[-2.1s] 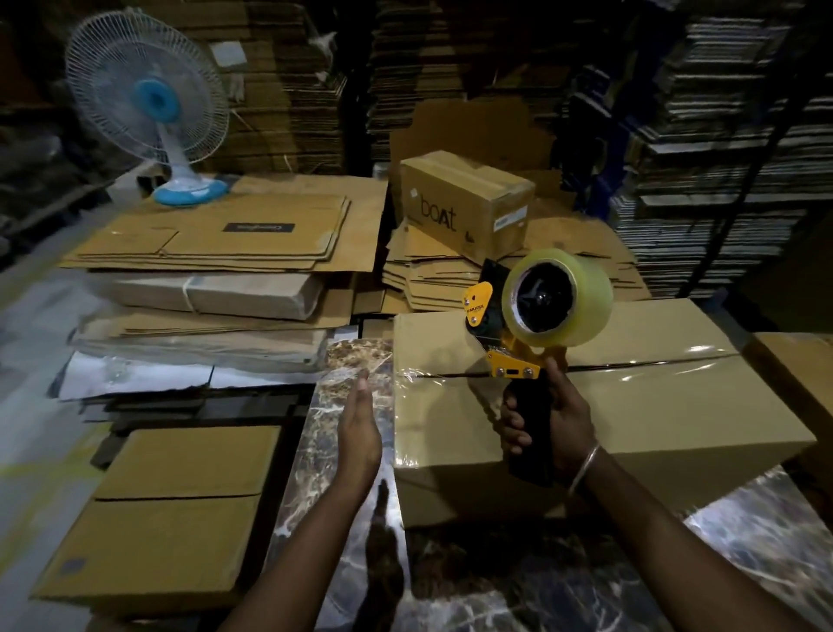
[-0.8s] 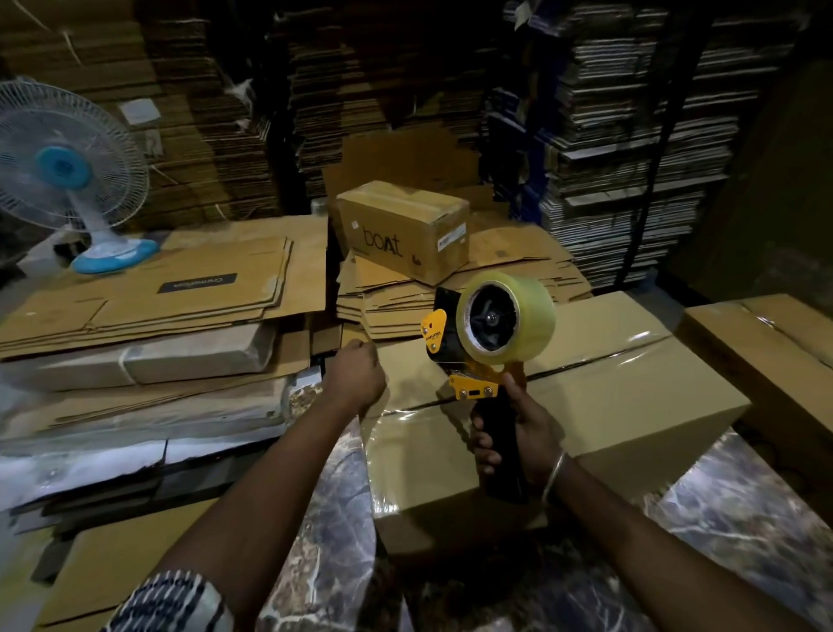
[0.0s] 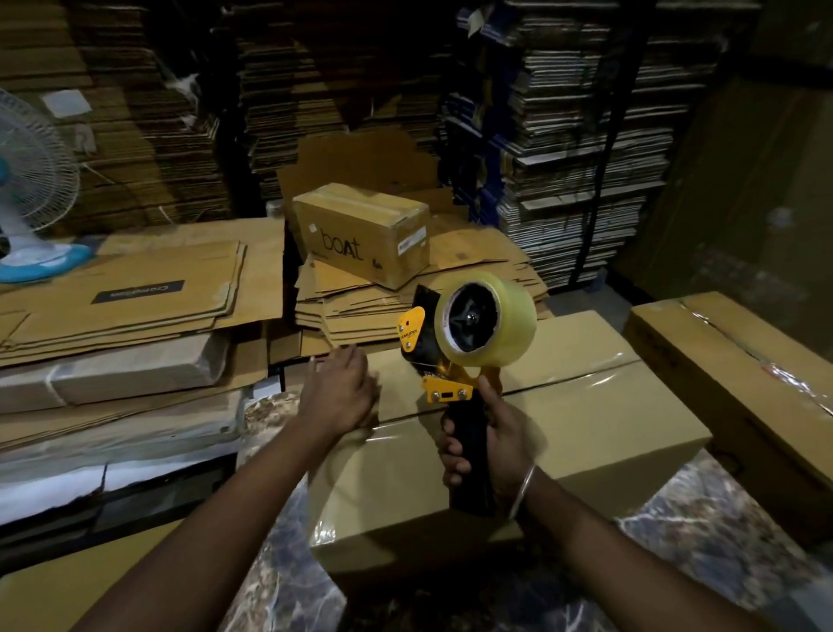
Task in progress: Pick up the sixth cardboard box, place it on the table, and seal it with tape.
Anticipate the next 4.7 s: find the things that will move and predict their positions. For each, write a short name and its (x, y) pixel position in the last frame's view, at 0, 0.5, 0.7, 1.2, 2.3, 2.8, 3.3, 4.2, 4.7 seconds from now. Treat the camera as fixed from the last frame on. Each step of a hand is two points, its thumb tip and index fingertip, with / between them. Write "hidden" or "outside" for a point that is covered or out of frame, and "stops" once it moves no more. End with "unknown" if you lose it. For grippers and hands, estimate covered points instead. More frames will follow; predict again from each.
yellow and black tape dispenser: (463, 362) (584, 338) (623, 329) (678, 315) (663, 324) (674, 316) (688, 311) (697, 338) (699, 343)
plain long cardboard box: (508, 430) (524, 420) (534, 411) (582, 395) (534, 438) (590, 398) stops
left hand: (373, 371)/(364, 351) (471, 373)/(445, 343) (511, 370)/(484, 339) (574, 344)/(555, 318) (580, 359)/(554, 332) (579, 315)/(611, 353) (616, 330)/(638, 337) (608, 338)/(611, 346) (581, 306)/(574, 313)
right hand: (477, 377)/(448, 432) (598, 351)/(573, 401) (638, 341)/(613, 392) (695, 326)/(675, 376) (676, 330)/(667, 387) (688, 324)/(668, 375) (707, 318)/(682, 373) (722, 345)/(702, 401) (723, 352)/(700, 406)

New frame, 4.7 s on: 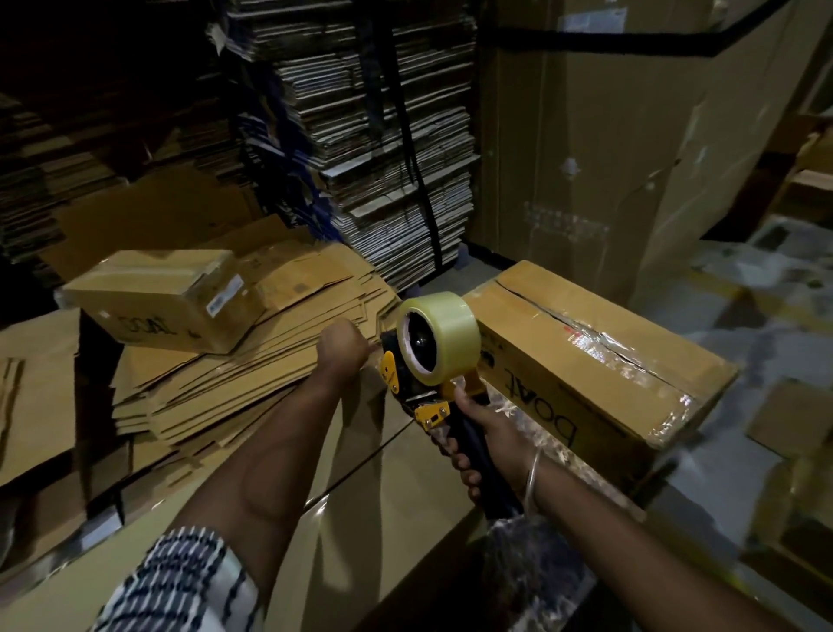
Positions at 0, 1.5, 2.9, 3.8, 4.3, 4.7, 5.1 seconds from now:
yellow and black tape dispenser: (436, 382) (394, 377) (399, 396) (419, 428) (394, 406) (417, 427) (417, 429)
plain long cardboard box: (306, 528) (306, 528) (306, 528) (215, 554) (212, 554) (215, 559) (197, 556)
left hand: (369, 343)/(363, 353) (338, 351)/(335, 377) (344, 373)/(338, 374) (359, 398)/(369, 393) (345, 393)/(346, 388) (345, 390)/(344, 386) (363, 408)/(373, 401)
right hand: (455, 388)/(454, 450) (412, 375)/(422, 435) (423, 399)/(446, 459) (450, 435)/(479, 493) (417, 412)/(450, 466) (444, 438)/(476, 494) (446, 441)/(471, 494)

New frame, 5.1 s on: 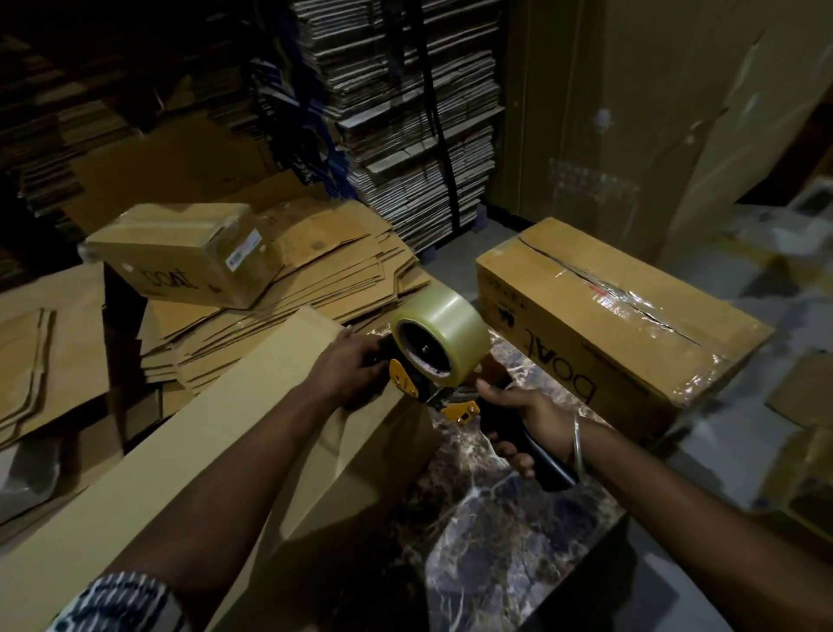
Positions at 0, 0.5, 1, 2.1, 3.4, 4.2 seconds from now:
yellow and black tape dispenser: (445, 373) (461, 417) (491, 436) (473, 427) (478, 409) (478, 409)
plain long cardboard box: (234, 482) (212, 478) (219, 484) (224, 551) stops
left hand: (387, 356)/(396, 351) (373, 338)/(372, 345) (376, 371)/(368, 366) (424, 421)/(418, 416) (365, 381)/(330, 358) (324, 338)/(313, 331)
right hand: (473, 386)/(496, 437) (489, 436)/(492, 476) (508, 465)/(511, 473) (494, 455)/(503, 442) (388, 388)/(375, 381) (347, 411)/(331, 376)

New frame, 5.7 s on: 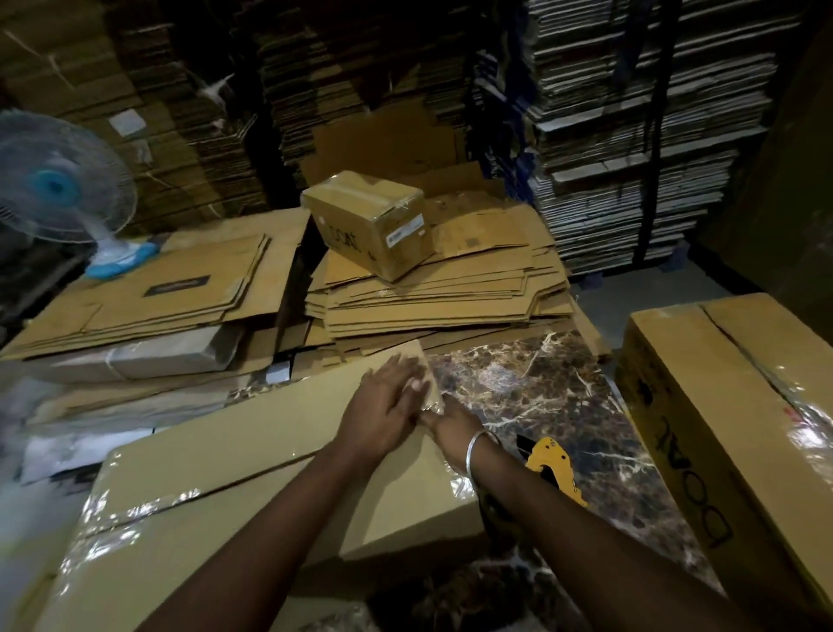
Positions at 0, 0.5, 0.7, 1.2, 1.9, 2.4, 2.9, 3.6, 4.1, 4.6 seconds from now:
plain long cardboard box: (273, 493) (255, 507) (247, 507) (217, 515) (230, 509) stops
left hand: (419, 380)/(425, 364) (388, 460)/(371, 410) (359, 471)/(359, 424) (261, 519)/(271, 459) (259, 521)/(265, 459) (165, 524)/(188, 470) (156, 544)/(172, 488) (74, 530)/(72, 496) outside/(53, 574) (1, 623)/(75, 573)
right hand: (413, 412)/(424, 399) (420, 426)/(428, 422) (420, 424)/(429, 428) (397, 439)/(424, 408) (315, 472)/(358, 429) (279, 490)/(313, 462) (215, 529)/(226, 526) (179, 514)/(194, 511) outside/(76, 569) outside/(60, 570)

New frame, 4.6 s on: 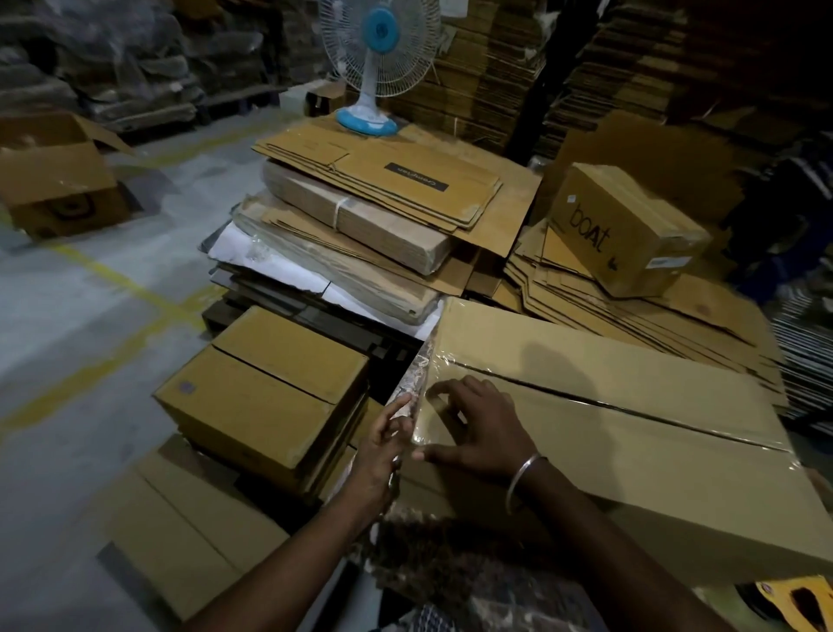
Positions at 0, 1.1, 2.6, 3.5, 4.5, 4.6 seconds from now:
plain long cardboard box: (605, 443) (605, 443) (601, 414) (602, 428) outside outside
left hand: (418, 416)/(414, 400) (457, 308)/(441, 282) (491, 412)/(461, 427) (548, 397)/(532, 401) outside outside
right hand: (413, 453)/(430, 395) (472, 395)/(468, 367) (612, 425)/(619, 419) (661, 455)/(683, 482) outside outside

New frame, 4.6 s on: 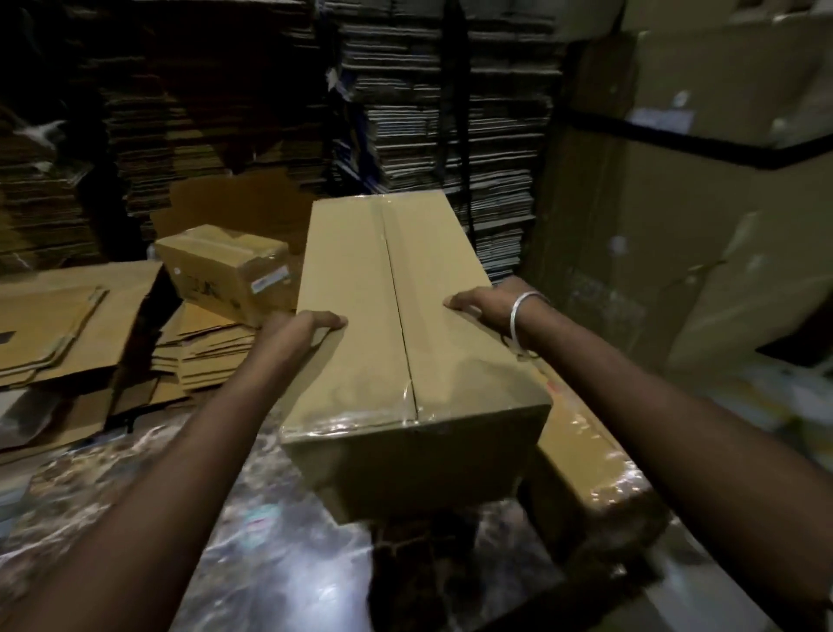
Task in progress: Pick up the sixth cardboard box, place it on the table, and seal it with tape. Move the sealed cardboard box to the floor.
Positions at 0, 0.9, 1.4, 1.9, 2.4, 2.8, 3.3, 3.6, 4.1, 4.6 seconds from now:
plain long cardboard box: (404, 339) (658, 246) (680, 284) (651, 378) (636, 421) (638, 419) (642, 409) (642, 409) (642, 409) hidden
left hand: (348, 319)/(327, 319) (627, 228)/(602, 240) (659, 274)/(645, 280) (647, 390)/(619, 395) (635, 444)/(607, 438) (651, 438)/(625, 431) (642, 362)/(627, 359) (604, 319)/(602, 313) (421, 350)/(424, 348) (177, 561)/(177, 556)
right hand: (441, 293)/(475, 300) (687, 222)/(709, 236) (701, 272)/(704, 293) (679, 378)/(683, 382) (674, 436)/(673, 428) (677, 436)/(678, 430) (652, 379)/(651, 383) (618, 329)/(615, 332) (460, 357)/(462, 364) (256, 526)/(261, 528)

